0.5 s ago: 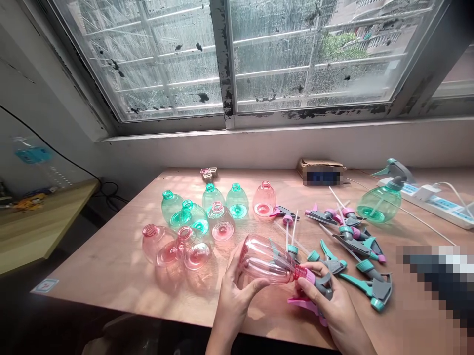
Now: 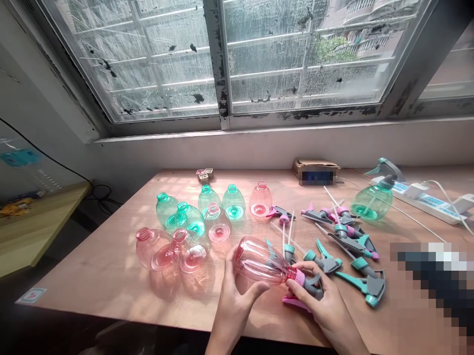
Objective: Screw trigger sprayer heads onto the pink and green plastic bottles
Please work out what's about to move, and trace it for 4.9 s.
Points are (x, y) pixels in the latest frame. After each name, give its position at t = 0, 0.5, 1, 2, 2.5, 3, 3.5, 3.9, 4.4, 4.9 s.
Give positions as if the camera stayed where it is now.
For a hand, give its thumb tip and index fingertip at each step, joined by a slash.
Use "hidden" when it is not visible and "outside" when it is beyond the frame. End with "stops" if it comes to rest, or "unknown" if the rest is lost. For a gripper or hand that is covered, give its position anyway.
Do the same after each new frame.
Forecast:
left hand: (263, 278)/(239, 243) (264, 273)/(244, 241) (255, 266)/(243, 243) (258, 270)/(246, 243) (262, 273)/(244, 244) (260, 273)/(239, 242) (263, 275)/(242, 240) (259, 270)/(243, 240) stops
right hand: (289, 278)/(293, 273) (291, 272)/(294, 269) (288, 275)/(291, 272) (295, 270)/(297, 264) (294, 275)/(294, 270) (287, 280)/(290, 272) (290, 275)/(292, 268) stops

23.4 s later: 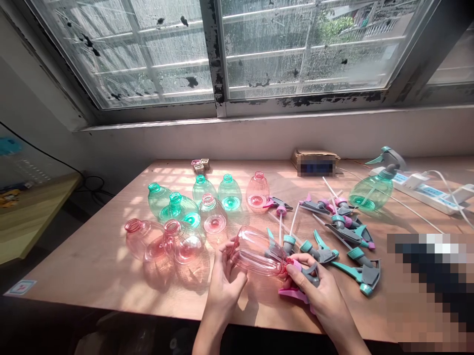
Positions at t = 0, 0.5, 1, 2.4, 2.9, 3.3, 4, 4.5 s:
left hand: (247, 265)/(235, 245) (254, 264)/(237, 233) (243, 253)/(236, 239) (257, 265)/(239, 234) (252, 262)/(233, 241) (258, 266)/(239, 232) (250, 260)/(238, 240) (254, 264)/(234, 235)

